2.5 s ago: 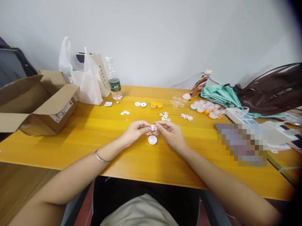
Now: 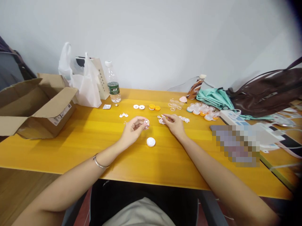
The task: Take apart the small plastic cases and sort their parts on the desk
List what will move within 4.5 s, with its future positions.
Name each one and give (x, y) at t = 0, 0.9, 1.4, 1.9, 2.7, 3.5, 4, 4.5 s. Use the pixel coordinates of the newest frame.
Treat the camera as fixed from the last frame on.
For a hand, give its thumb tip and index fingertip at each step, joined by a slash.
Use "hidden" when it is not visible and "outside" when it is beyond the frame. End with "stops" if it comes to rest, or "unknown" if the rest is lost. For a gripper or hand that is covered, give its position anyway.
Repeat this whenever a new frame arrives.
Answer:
white round case disc: (151, 142) (151, 142) (151, 142) (150, 141) (160, 106) (158, 106) stops
small white slotted plastic frame: (146, 123) (188, 118) (183, 123) stops
left hand: (148, 124)/(146, 121) (148, 129)/(150, 127) (152, 150)/(151, 139) (152, 148)/(149, 140) (151, 148)/(152, 141) (150, 147)/(153, 140) (151, 145)/(151, 142) (152, 143)/(150, 143)
right hand: (162, 117)/(162, 115) (186, 118)/(189, 117) (161, 134)/(164, 127) (151, 146)/(152, 142) (160, 107)/(161, 106) (157, 132)/(156, 128) (153, 146)/(153, 141) (153, 147)/(153, 142)

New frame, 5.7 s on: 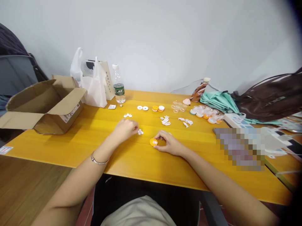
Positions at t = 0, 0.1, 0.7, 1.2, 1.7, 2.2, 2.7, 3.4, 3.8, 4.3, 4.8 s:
left hand: (137, 128)/(136, 130) (135, 129)/(134, 131) (143, 131)/(141, 132) (157, 142)/(155, 142) (158, 145)/(153, 144) (137, 128)/(135, 131) (145, 133)/(142, 134) (154, 142)/(151, 142) (155, 143)/(152, 143) (154, 141)/(153, 141) (127, 121)/(127, 123)

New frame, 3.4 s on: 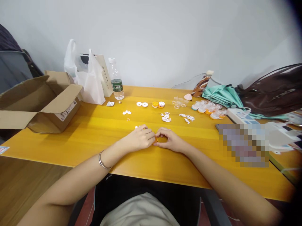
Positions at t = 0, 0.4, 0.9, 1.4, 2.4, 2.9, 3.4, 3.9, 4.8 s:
orange round case base: (155, 141) (155, 140) (154, 141) (153, 140) (155, 135) (157, 133) (134, 106) (136, 105) (139, 103)
left hand: (154, 140)/(151, 140) (155, 141)/(152, 140) (154, 139)/(153, 138) (126, 118)/(125, 120) (145, 124)/(143, 123) (154, 136)/(158, 137) (135, 108)/(137, 109) (140, 104)/(141, 104) (154, 142)/(157, 144)
right hand: (155, 144)/(156, 139) (155, 143)/(156, 139) (155, 143)/(155, 139) (155, 144)/(153, 138) (156, 139)/(156, 133) (157, 137)/(156, 130) (155, 143)/(152, 133) (157, 139)/(155, 133) (211, 113)/(214, 109)

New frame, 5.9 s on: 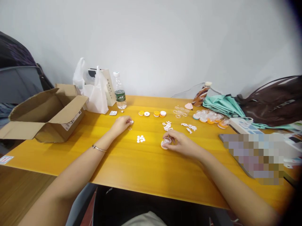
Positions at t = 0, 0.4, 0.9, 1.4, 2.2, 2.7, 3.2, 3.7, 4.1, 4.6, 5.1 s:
round plastic case with white disc: (165, 144) (165, 144) (156, 146) (158, 148) (157, 152) stops
clear plastic case lid: (166, 141) (166, 141) (157, 144) (158, 146) (158, 150) (160, 148) (158, 150) (159, 149) (158, 150) (158, 147) (193, 115)
left hand: (132, 123)/(132, 122) (131, 118)/(130, 119) (161, 153)/(154, 146) (157, 156)/(152, 152) (155, 158)/(153, 152) (156, 158)/(153, 152) (156, 160)/(154, 152) (155, 158)/(153, 152) (155, 159)/(154, 152) (156, 158)/(154, 152) (158, 160)/(157, 151)
right hand: (165, 144)/(164, 141) (162, 148)/(163, 139) (155, 150)/(158, 143) (153, 150)/(157, 147) (155, 153)/(156, 143) (156, 152)/(157, 141) (155, 154)/(157, 145) (155, 153)/(156, 145) (155, 154)/(156, 143) (154, 151)/(155, 148) (187, 116)/(191, 112)

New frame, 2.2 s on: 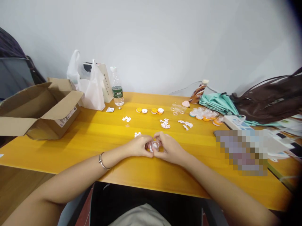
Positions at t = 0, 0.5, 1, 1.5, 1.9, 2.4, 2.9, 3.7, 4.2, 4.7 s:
clear plastic case lid: (155, 145) (157, 144) (156, 146) (156, 144) (156, 145) (156, 142) (190, 111) hidden hidden hidden
small white slotted plastic mechanism: hidden hidden hidden hidden hidden hidden (154, 145) (155, 146) (162, 139) (160, 132)
left hand: (153, 153)/(150, 148) (153, 154)/(150, 148) (153, 155)/(151, 147) (153, 154)/(150, 147) (152, 154)/(151, 147) (153, 153)/(151, 147) (155, 155)/(154, 147) (156, 155)/(153, 147) (154, 154)/(152, 148) (159, 160)/(154, 148)
right hand: (153, 148)/(154, 139) (153, 147)/(155, 137) (152, 149)/(154, 140) (153, 148)/(154, 141) (152, 149)/(153, 138) (152, 146)/(153, 143) (185, 113)/(188, 109) (158, 138)/(163, 141) (157, 139)/(160, 143) (158, 133)/(155, 127)

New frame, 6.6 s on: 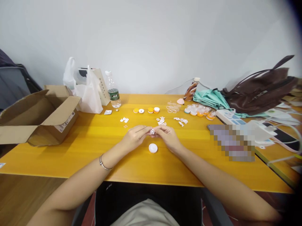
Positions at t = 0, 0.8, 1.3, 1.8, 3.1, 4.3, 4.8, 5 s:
left hand: (148, 133)/(153, 128) (151, 128)/(153, 131) (151, 132)/(154, 127) (152, 133)/(153, 129) (152, 130)/(151, 129) (154, 131)/(151, 137) (152, 130)/(149, 135) (151, 130)/(149, 135)
right hand: (153, 129)/(152, 131) (154, 127)/(153, 128) (154, 128)/(154, 128) (154, 129)/(156, 129) (157, 127)/(153, 125) (155, 129)/(154, 132) (155, 129)/(153, 128) (152, 130)/(154, 129)

